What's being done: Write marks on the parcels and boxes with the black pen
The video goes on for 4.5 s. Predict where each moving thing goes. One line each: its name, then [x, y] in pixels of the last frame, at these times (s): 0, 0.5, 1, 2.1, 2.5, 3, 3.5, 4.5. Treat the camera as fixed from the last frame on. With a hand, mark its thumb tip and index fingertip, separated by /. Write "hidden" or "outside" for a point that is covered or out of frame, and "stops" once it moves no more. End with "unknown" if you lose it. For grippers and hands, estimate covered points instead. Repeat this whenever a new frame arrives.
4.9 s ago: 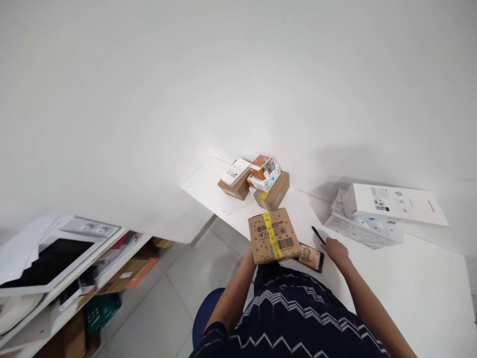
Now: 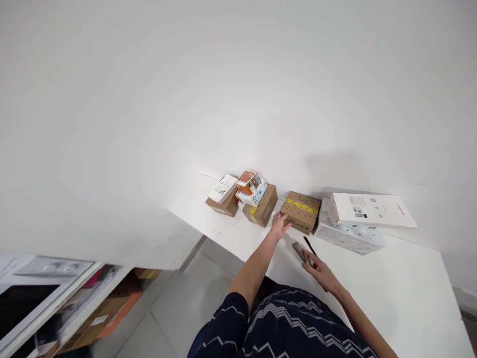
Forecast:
smartphone with picture case: [303, 256] [301, 269] [301, 277] stops
black pen: [310, 247] [310, 247] [312, 250] [299, 249] [305, 243] [296, 252] [294, 257] [309, 250]
small orange printed box: [249, 182] [249, 182] hidden [274, 237] [280, 241] [278, 239] [277, 249] [272, 249]
left hand: [287, 214]/[282, 210] [253, 195]/[239, 189] unknown
right hand: [304, 262]/[302, 249] [302, 278]/[294, 261] [313, 257]/[314, 254] [290, 243]/[291, 226] [294, 238]/[294, 227] [294, 241]/[291, 255] [291, 243]/[291, 262] [298, 243]/[294, 247]

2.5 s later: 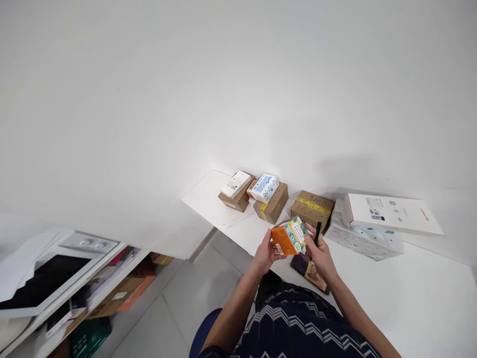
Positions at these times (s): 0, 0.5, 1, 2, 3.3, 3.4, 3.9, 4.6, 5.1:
black pen: [317, 236] [308, 243] [307, 246] [321, 239] [339, 253] [339, 253] [328, 244] [323, 246] [328, 243]
small orange printed box: [290, 237] [288, 235] [286, 244] [281, 245] [287, 247] stops
left hand: [271, 229]/[281, 228] [273, 227]/[278, 234] [275, 231]/[280, 234] [268, 230]/[290, 233] [269, 236]/[298, 241] [270, 235]/[298, 240] [273, 237]/[297, 240] [273, 237]/[291, 232] [273, 237]/[290, 232]
right hand: [305, 234]/[304, 225] [304, 237]/[300, 251] [301, 238]/[300, 258] [309, 238]/[305, 243] [316, 242]/[309, 241] [316, 242]/[308, 240] [303, 241]/[299, 241] [300, 243]/[295, 241] [305, 239]/[302, 240]

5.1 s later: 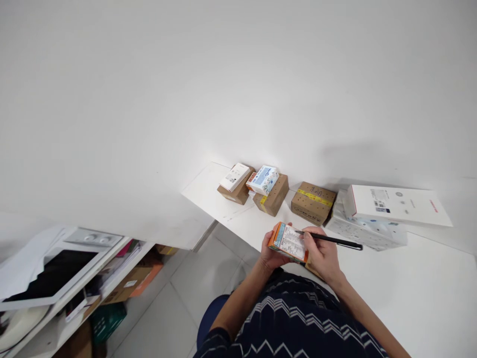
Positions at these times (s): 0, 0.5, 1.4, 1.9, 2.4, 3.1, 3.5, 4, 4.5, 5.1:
smartphone with picture case: [311, 266] [311, 266] [305, 258] [312, 250] [288, 268] [304, 254] [303, 259] [305, 264] stops
black pen: hidden [319, 240] [328, 254] stops
small orange printed box: [289, 243] [274, 232] [267, 224] [268, 224] [269, 230] [269, 224] [285, 212] [316, 194] [323, 193] [323, 193]
left hand: [272, 230]/[290, 225] [259, 227]/[278, 228] [252, 223]/[272, 217] [253, 222]/[269, 217] [265, 225]/[279, 223] [256, 222]/[271, 218] [280, 212]/[273, 206] [327, 204]/[309, 189] [291, 187]/[281, 177] [263, 191]/[251, 184]
right hand: [305, 233]/[302, 234] [328, 250]/[326, 250] [306, 263]/[303, 248] [322, 230]/[302, 230] [301, 241]/[279, 244] [311, 239]/[295, 238] [303, 265]/[298, 246] [303, 267]/[297, 250] [301, 267]/[297, 250] [302, 259]/[300, 247]

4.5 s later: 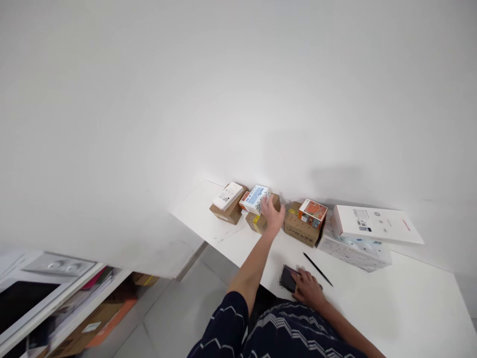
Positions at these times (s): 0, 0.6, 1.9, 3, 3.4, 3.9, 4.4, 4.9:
white and blue tissue pack: [255, 198] [257, 205] [285, 243] [277, 249] [281, 245] [283, 248] [290, 251] [281, 243]
left hand: [283, 207]/[273, 197] [257, 210]/[245, 204] [259, 234]/[272, 234] [254, 227]/[265, 227] [256, 228]/[265, 228] [259, 232]/[266, 230] [268, 234]/[272, 232] [269, 238]/[261, 225]
right hand: [296, 294]/[292, 274] [296, 285]/[295, 270] [302, 253]/[302, 239] [298, 255]/[287, 273] [295, 258]/[298, 269] [305, 252]/[300, 249] [307, 251]/[295, 253] [303, 252]/[294, 261]

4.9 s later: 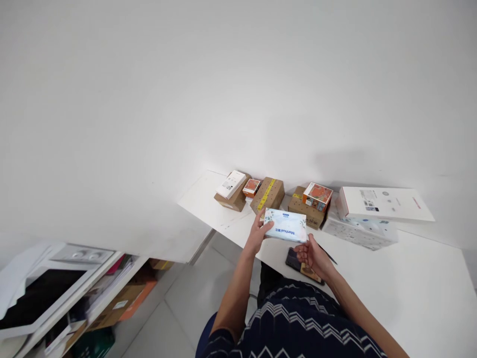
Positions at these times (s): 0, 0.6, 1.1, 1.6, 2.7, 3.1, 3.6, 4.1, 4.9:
black pen: [327, 254] [327, 254] [327, 254] [327, 254] [327, 254] [318, 246] [320, 236] [297, 248] [305, 242]
white and blue tissue pack: [285, 226] [290, 230] [288, 229] [287, 228] [276, 227] [273, 227] [277, 226] [282, 228] [283, 227]
left hand: [273, 222]/[265, 210] [276, 230]/[272, 214] [290, 231]/[271, 211] [291, 230]/[268, 210] [267, 221]/[275, 219] [264, 222]/[271, 218] [266, 222]/[275, 219] [275, 224]/[283, 223] [275, 224]/[284, 222]
right hand: [307, 234]/[298, 243] [307, 233]/[298, 234] [295, 238]/[291, 245] [292, 243]/[286, 254] [301, 269]/[299, 258] [326, 251]/[327, 251] [314, 231]/[315, 231] [289, 237]/[288, 237] [291, 235]/[289, 234]

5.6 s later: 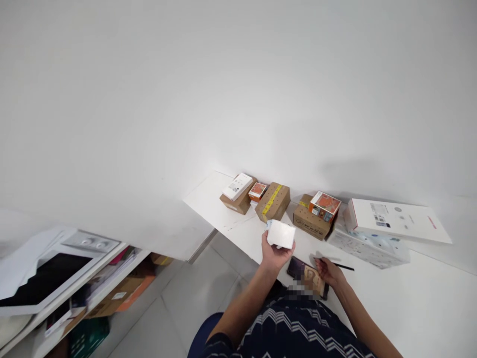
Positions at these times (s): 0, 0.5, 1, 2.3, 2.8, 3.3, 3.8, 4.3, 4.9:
smartphone with picture case: [308, 277] [308, 277] [304, 274] [301, 267] [300, 269] [303, 268] [309, 275] stops
white and blue tissue pack: [280, 235] [279, 234] [276, 232] [279, 236] [277, 235] [275, 234] [273, 233] [285, 230] [332, 193]
left hand: [270, 230]/[277, 229] [268, 229]/[275, 229] [264, 228]/[272, 228] [276, 236]/[290, 245] unknown
right hand: [317, 254]/[321, 257] [308, 262]/[310, 264] [306, 282]/[301, 264] [306, 253]/[288, 256] [305, 254]/[287, 253] [309, 254]/[291, 253] [309, 280]/[307, 262] [309, 278]/[306, 265] unknown

